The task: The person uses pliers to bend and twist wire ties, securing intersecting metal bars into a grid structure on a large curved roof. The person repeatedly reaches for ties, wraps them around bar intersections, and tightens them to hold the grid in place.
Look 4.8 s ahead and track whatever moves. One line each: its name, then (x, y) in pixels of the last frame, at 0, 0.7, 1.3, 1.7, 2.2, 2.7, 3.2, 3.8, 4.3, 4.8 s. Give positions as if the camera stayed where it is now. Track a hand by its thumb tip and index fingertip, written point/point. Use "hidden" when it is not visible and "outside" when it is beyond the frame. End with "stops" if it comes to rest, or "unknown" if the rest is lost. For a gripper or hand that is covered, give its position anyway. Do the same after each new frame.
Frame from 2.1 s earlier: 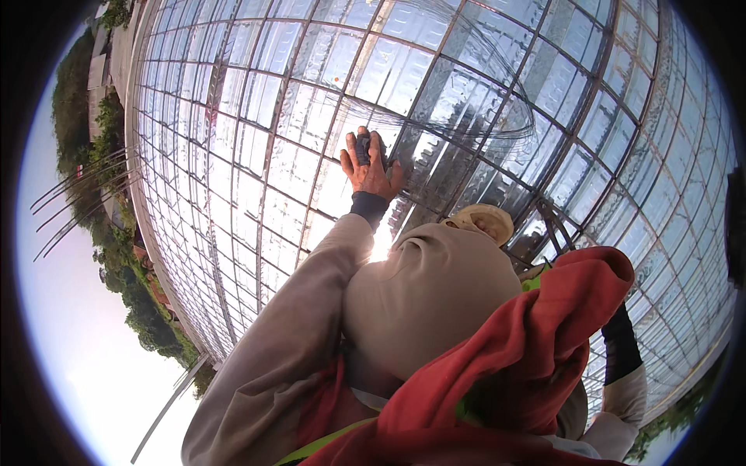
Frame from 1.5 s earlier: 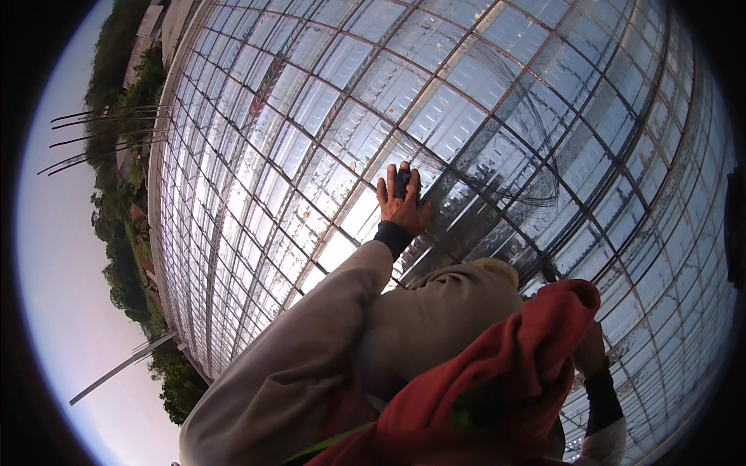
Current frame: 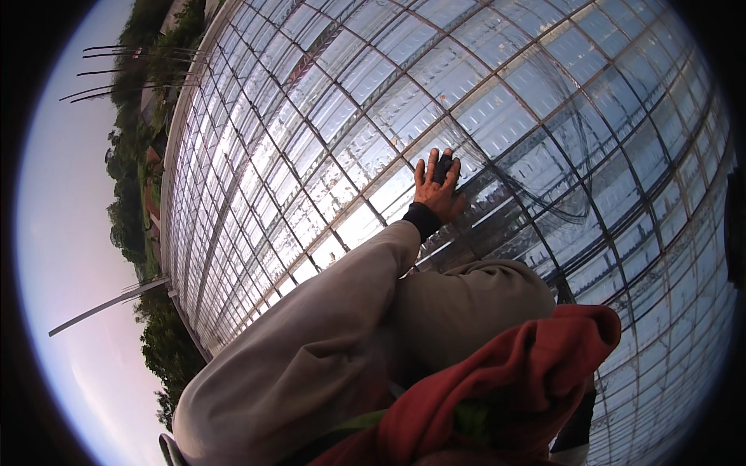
dark metal pincer pliers: (563, 290) (583, 295) (599, 285) hidden hidden hidden hidden (593, 293) (570, 289) (576, 288)
right hand: (562, 343)/(553, 343) (559, 342)/(549, 332) (583, 325)/(576, 320) (562, 326)/(561, 317) (570, 325)/(576, 313) (549, 327)/(551, 310) (561, 317)/(568, 300) (561, 323)/(561, 316) (562, 321)/(550, 333) (552, 323)/(541, 335)

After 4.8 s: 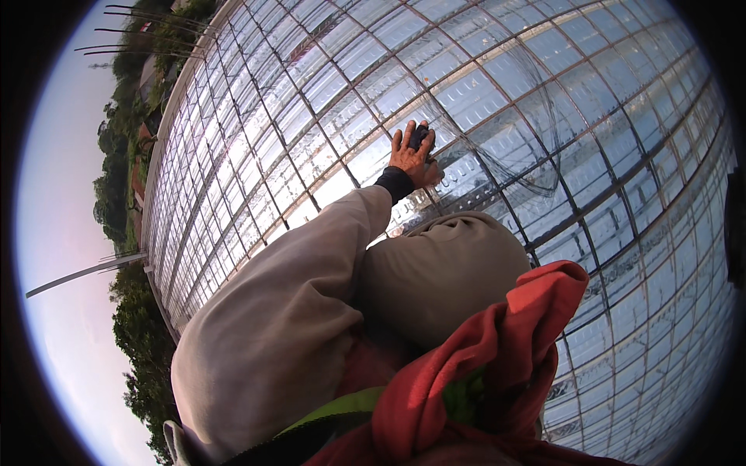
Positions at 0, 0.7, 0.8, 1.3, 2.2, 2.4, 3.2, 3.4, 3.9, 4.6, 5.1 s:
dark metal pincer pliers: (545, 260) (553, 262) (559, 257) (571, 272) (556, 291) (540, 303) (562, 280) (580, 291) (544, 383) hidden hidden
bundle of thin tie wires: (552, 190) (552, 190) (552, 190) (552, 190) (552, 190) (552, 190) (547, 188) (547, 185) (476, 158) (207, 306) (180, 322)
right hand: (521, 297)/(510, 312) (536, 293)/(525, 300) (539, 293)/(529, 299) (550, 289)/(540, 296) (551, 293)/(542, 285) (538, 301)/(532, 291) (544, 304)/(535, 291) (570, 302)/(568, 290) (531, 379)/(522, 382) (509, 439)/(502, 447) (336, 370)/(332, 378)

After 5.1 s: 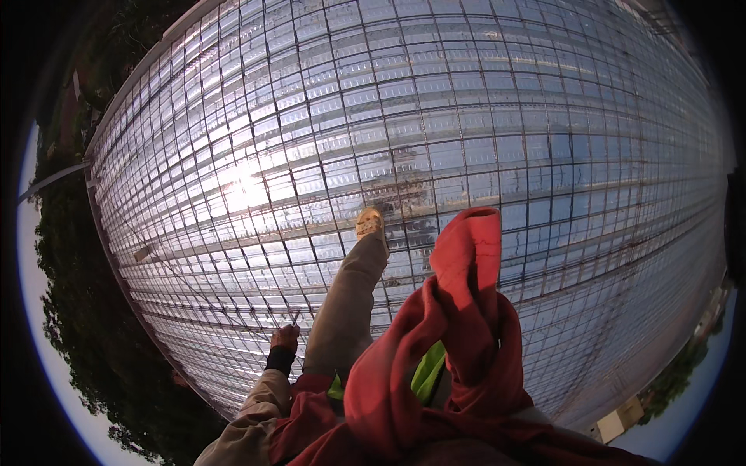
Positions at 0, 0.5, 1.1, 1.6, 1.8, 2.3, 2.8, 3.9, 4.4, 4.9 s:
dark metal pincer pliers: hidden hidden (468, 130) (366, 117) (370, 77) (380, 47) (388, 24) hidden hidden hidden
bundle of thin tie wires: (295, 318) (301, 301) (246, 205) (201, 36) outside outside (372, 9) outside stops
left hand: (297, 327)/(295, 335) (300, 311)/(299, 318) (243, 220)/(243, 228) (192, 52)/(191, 55) outside outside outside outside outside outside
right hand: (440, 335)/(437, 339) (462, 301)/(461, 306) (449, 138)/(451, 145) (348, 117)/(345, 125) (353, 74)/(357, 82) (380, 24)/(390, 26) (377, 27)/(390, 23) outside outside outside

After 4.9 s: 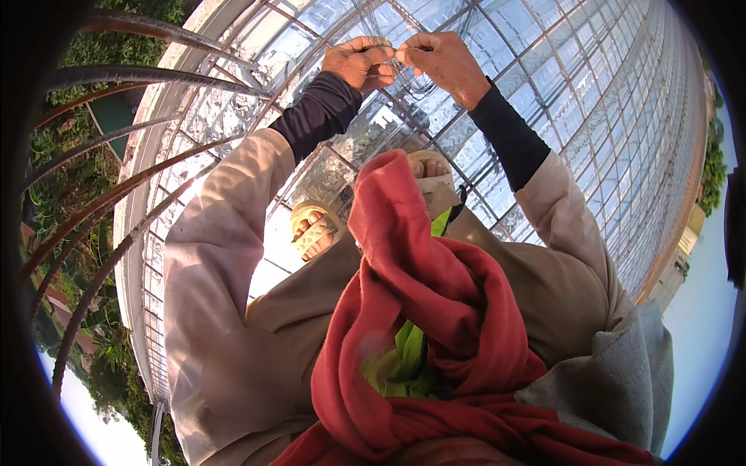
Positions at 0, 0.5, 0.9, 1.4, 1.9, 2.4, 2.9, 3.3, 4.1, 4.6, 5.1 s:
bundle of thin tie wires: (416, 89) (424, 84) (442, 63) outside outside (499, 20) (505, 56) (400, 164) stops
single strand of tie wire: hidden hidden (414, 50) (421, 10) (425, 39) (354, 0) outside outside (417, 53) (401, 42) (371, 51)
left hand: (388, 49)/(388, 49) (393, 51)/(389, 51) (411, 47)/(405, 47) (411, 33)/(408, 38) (409, 60)/(414, 43) outside/(364, 13) outside/(324, 4) outside (421, 65)/(432, 72) (395, 27)/(394, 25) (363, 13)/(377, 18)
right hand: (402, 54)/(402, 57) (410, 53)/(409, 59) (424, 36)/(422, 40) (420, 27)/(434, 8) (457, 57)/(473, 43) (418, 108)/(410, 77) (500, 116)/(496, 104) (542, 139)/(540, 134) (446, 10)/(416, 11) (399, 57)/(391, 54) (387, 71)/(375, 77)

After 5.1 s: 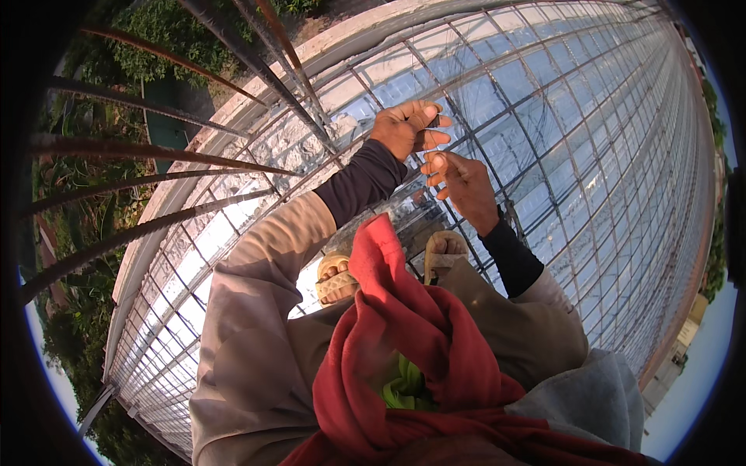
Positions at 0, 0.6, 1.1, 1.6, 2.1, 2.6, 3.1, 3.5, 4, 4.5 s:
single strand of tie wire: (429, 137) (414, 143) (460, 126) (458, 123) (458, 132) (419, 84) (413, 53) (294, 147) (373, 171) (398, 177)
left hand: (430, 105)/(437, 111) (421, 93)/(428, 98) (449, 124)/(455, 131) (448, 123)/(456, 132) (459, 132)/(467, 140) (394, 74)/(412, 77) (406, 69)/(431, 69) (280, 149)/(300, 139) (372, 188)/(374, 182) (388, 183)/(398, 186)
right hand: (438, 156)/(426, 159) (432, 180)/(432, 173) (475, 100)/(476, 72) (473, 104)/(466, 80) (478, 119)/(463, 88) (466, 222)/(456, 199) (447, 244)/(429, 205) (516, 207)/(503, 183) (523, 180)/(512, 168) (438, 159)/(432, 105)

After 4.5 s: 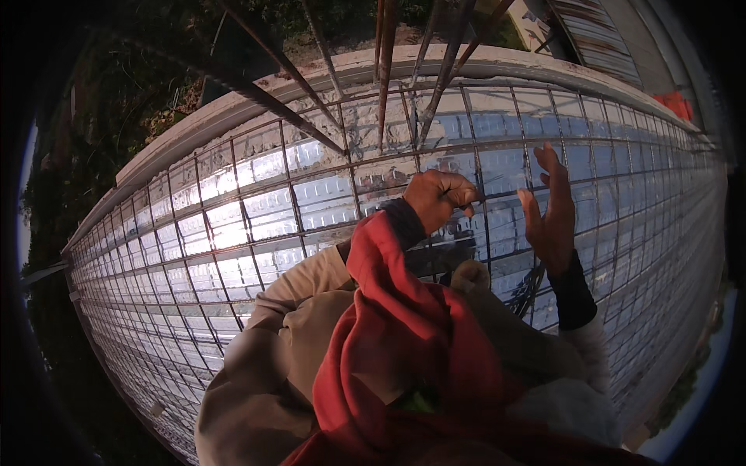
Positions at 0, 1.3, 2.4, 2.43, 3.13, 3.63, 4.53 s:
single strand of tie wire: (480, 196) (481, 182) (492, 160) (498, 168) (506, 190) (492, 196) (496, 195)
left hand: (471, 196)/(475, 203) (473, 188)/(481, 186) (470, 176)/(472, 177) (469, 175)/(471, 173) (450, 212)/(478, 193) (448, 207)/(469, 195) (449, 193)/(473, 182)
right hand: (525, 196)/(542, 153) (496, 204)/(498, 165) (484, 207)/(490, 197) (478, 210)/(483, 200) (521, 203)/(524, 200) (514, 207)/(513, 199) (518, 217)/(518, 208)

